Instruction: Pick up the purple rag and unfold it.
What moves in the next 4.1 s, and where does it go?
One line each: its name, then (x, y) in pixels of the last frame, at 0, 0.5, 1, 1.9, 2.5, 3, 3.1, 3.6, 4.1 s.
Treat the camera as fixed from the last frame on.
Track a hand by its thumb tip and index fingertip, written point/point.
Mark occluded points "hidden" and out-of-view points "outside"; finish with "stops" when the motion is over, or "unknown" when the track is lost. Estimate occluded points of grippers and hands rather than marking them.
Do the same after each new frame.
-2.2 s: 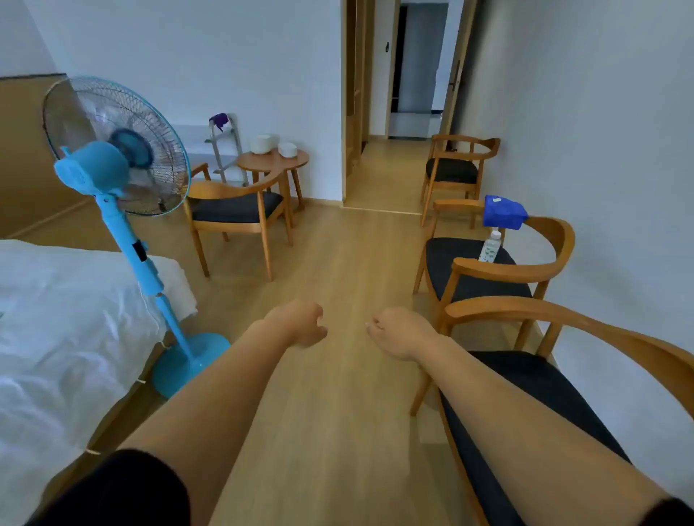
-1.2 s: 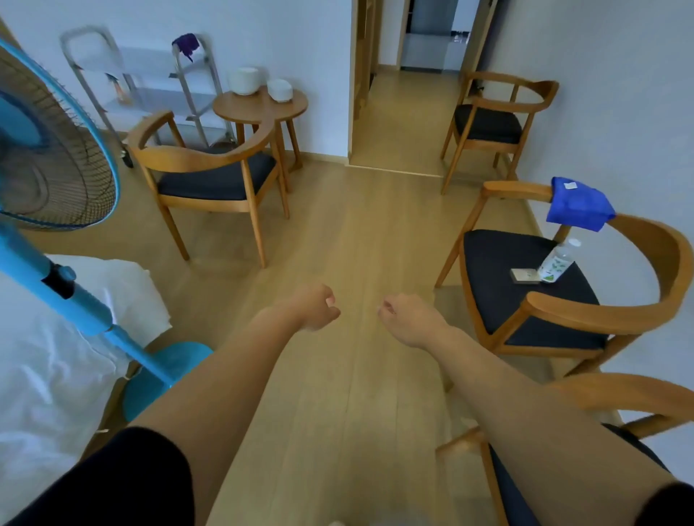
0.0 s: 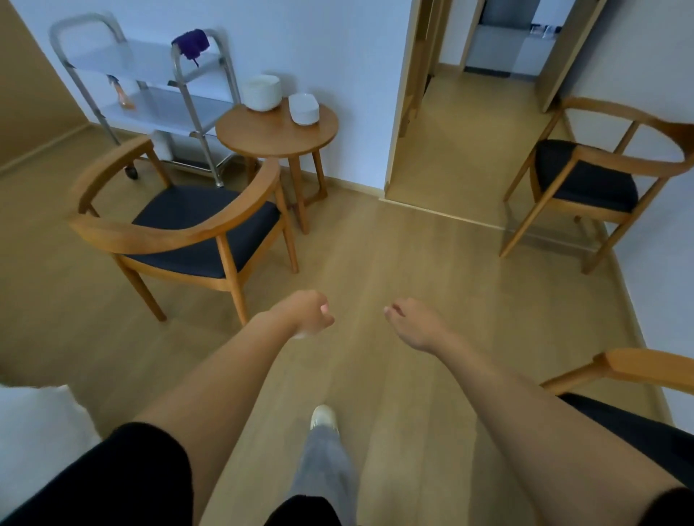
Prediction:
left hand: (331, 314)/(325, 313) (311, 202)/(308, 210) (320, 151)/(317, 159) (292, 110)/(291, 118) (271, 99)/(272, 107) (258, 84)/(257, 91) (254, 82)/(252, 88) (205, 64)/(199, 66) (188, 41)/(188, 61)
right hand: (385, 305)/(398, 322) (352, 203)/(360, 213) (357, 154)/(361, 162) (315, 105)/(319, 112) (293, 95)/(296, 101) (275, 84)/(276, 90) (273, 83)/(274, 90) (236, 80)/(239, 88) (231, 82)/(230, 86)

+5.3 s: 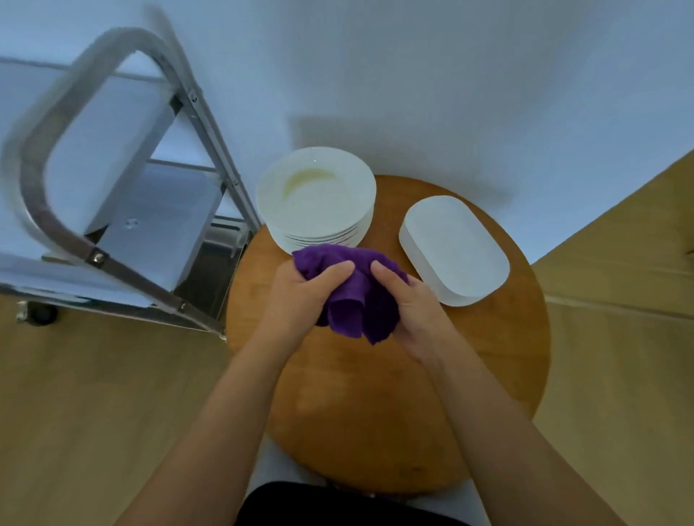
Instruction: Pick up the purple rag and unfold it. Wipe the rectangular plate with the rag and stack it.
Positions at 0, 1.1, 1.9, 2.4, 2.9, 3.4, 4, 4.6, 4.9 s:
purple rag: (352, 293) (441, 388) (476, 343) (492, 386) (466, 522) (501, 460) (347, 419) (364, 440) (401, 443)
white rounded rectangular plate: (457, 245) (457, 245) (454, 248) (429, 307) (393, 450) (381, 460) (401, 480) (377, 420) (368, 424)
left hand: (350, 262)/(343, 254) (428, 354)/(438, 355) (441, 277)/(433, 296) (393, 333)/(404, 346) (342, 464)/(359, 458) (321, 446)/(342, 445) (338, 461)/(368, 436) (305, 426)/(344, 407) (306, 427)/(343, 424)
right hand: (368, 267)/(361, 265) (453, 392)/(459, 369) (487, 346)/(494, 329) (510, 387)/(506, 371) (442, 507)/(428, 449) (465, 512)/(468, 454) (338, 453)/(343, 392) (342, 500)/(349, 440) (360, 484)/(407, 434)

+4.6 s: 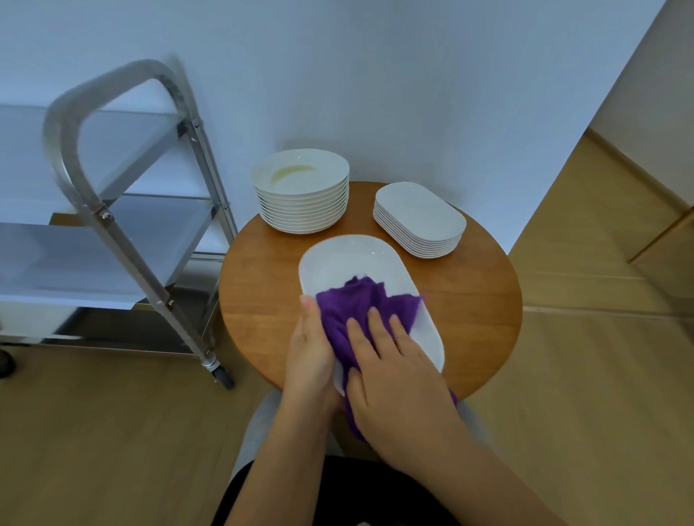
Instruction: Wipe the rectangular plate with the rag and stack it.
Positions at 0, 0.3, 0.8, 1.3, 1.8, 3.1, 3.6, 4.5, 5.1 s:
purple rag: (360, 309) (393, 298) (398, 335) (451, 303) (385, 358) (413, 317) (414, 297) (368, 324) (431, 358)
white rounded rectangular plate: (371, 314) (362, 308) (405, 408) (374, 361) (346, 310) (379, 291) (383, 316) (362, 289) (351, 302)
left hand: (304, 287)/(338, 295) (306, 281)/(339, 287) (367, 325)/(392, 339) (340, 304)/(359, 305) (287, 279)/(299, 273) (326, 271)/(346, 278) (335, 289)/(359, 299) (317, 269)/(342, 276) (291, 279)/(314, 267)
right hand: (344, 357)/(346, 308) (360, 330)/(396, 278) (351, 301)/(358, 269) (397, 277)/(402, 257) (371, 313)/(388, 311) (407, 268)/(425, 264) (419, 274)/(466, 246) (355, 378)/(357, 323) (435, 303)/(422, 302)

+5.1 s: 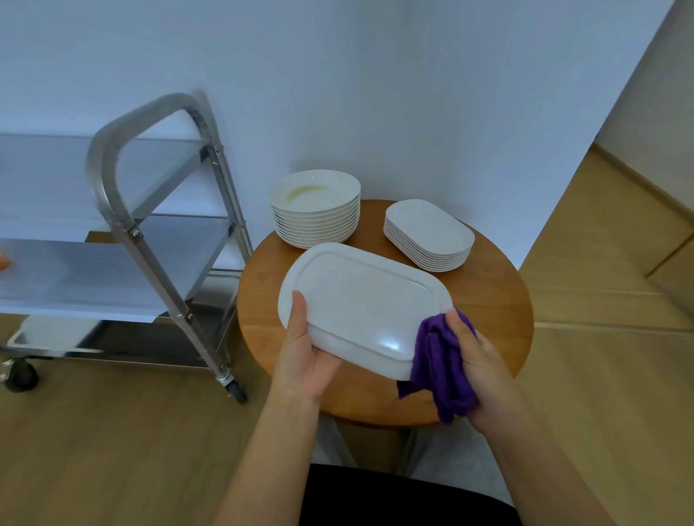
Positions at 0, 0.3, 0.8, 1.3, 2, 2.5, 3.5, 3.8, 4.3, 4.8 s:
purple rag: (441, 364) (438, 326) (345, 283) (417, 312) (461, 320) (460, 280) (393, 322) (391, 322) (400, 317) (449, 307)
white rounded rectangular plate: (364, 310) (358, 308) (372, 309) (386, 324) (396, 338) (386, 342) (307, 311) (305, 316) (295, 314) (295, 314)
left hand: (308, 288)/(329, 278) (289, 280)/(330, 270) (303, 270)/(346, 270) (345, 290)/(383, 288) (367, 298)/(368, 293) (335, 334)/(356, 342) (272, 313)/(286, 327) (269, 327)/(276, 331) (326, 291)/(313, 277) (430, 241)/(427, 259)
right hand: (444, 311)/(433, 311) (437, 297)/(453, 271) (336, 326)/(331, 286) (413, 286)/(443, 256) (439, 303)/(461, 270) (435, 276)/(465, 247) (398, 303)/(390, 296) (388, 301)/(388, 293) (397, 295)/(406, 282) (449, 290)/(457, 280)

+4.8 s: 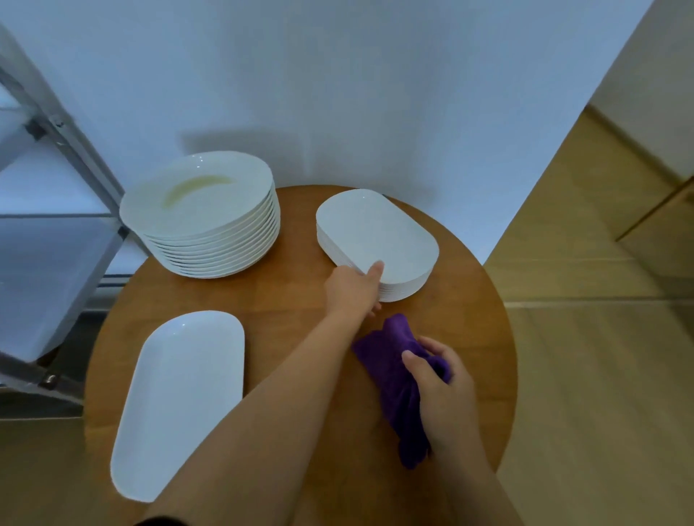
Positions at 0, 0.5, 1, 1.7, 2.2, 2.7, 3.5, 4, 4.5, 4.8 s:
purple rag: (399, 380) (419, 379) (429, 517) (389, 467) (253, 406) (122, 516) outside outside (262, 496) outside
white rounded rectangular plate: (377, 235) (376, 243) (332, 399) outside outside (225, 517) outside outside outside outside
left hand: (376, 260)/(373, 286) (347, 270)/(356, 275) (274, 414)/(298, 419) outside/(203, 471) (85, 508)/(221, 455) (45, 471)/(160, 434) (135, 460)/(237, 466) outside/(210, 478) (110, 488)/(181, 461) (53, 486)/(119, 450)
right hand: (400, 349)/(412, 336) (436, 339)/(436, 330) (404, 440)/(405, 407) (323, 503)/(408, 441) (194, 487)/(225, 370) outside outside outside/(167, 383) (251, 433)/(290, 402) (283, 509)/(313, 490)

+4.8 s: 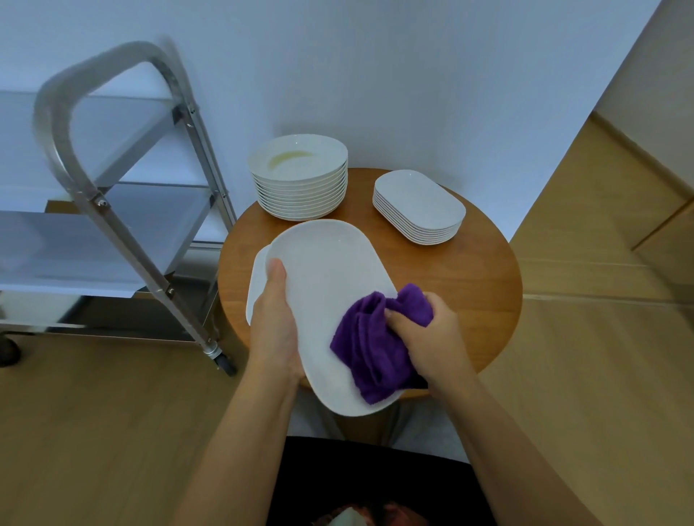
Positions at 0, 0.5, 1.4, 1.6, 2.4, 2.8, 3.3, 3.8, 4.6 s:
purple rag: (375, 343) (411, 322) (418, 291) (386, 301) (423, 333) (406, 312) (437, 332) (406, 266) (380, 398)
white rounded rectangular plate: (338, 317) (358, 258) (395, 279) (361, 250) (309, 230) (346, 270) (340, 288) (394, 317) (357, 287)
left hand: (276, 260)/(292, 264) (309, 255)/(306, 247) (345, 236)/(363, 259) (304, 232)/(329, 244) (263, 227)/(287, 227) (301, 251)/(322, 261) (297, 261)/(313, 274) (350, 270)/(369, 295) (312, 261)/(327, 274)
right hand: (379, 301)/(396, 294) (417, 295)/(436, 283) (430, 255)/(459, 244) (404, 270)/(434, 265) (405, 313)/(427, 277) (388, 277)/(419, 241) (414, 314)/(446, 268) (390, 256)/(427, 219) (359, 414)/(355, 360)

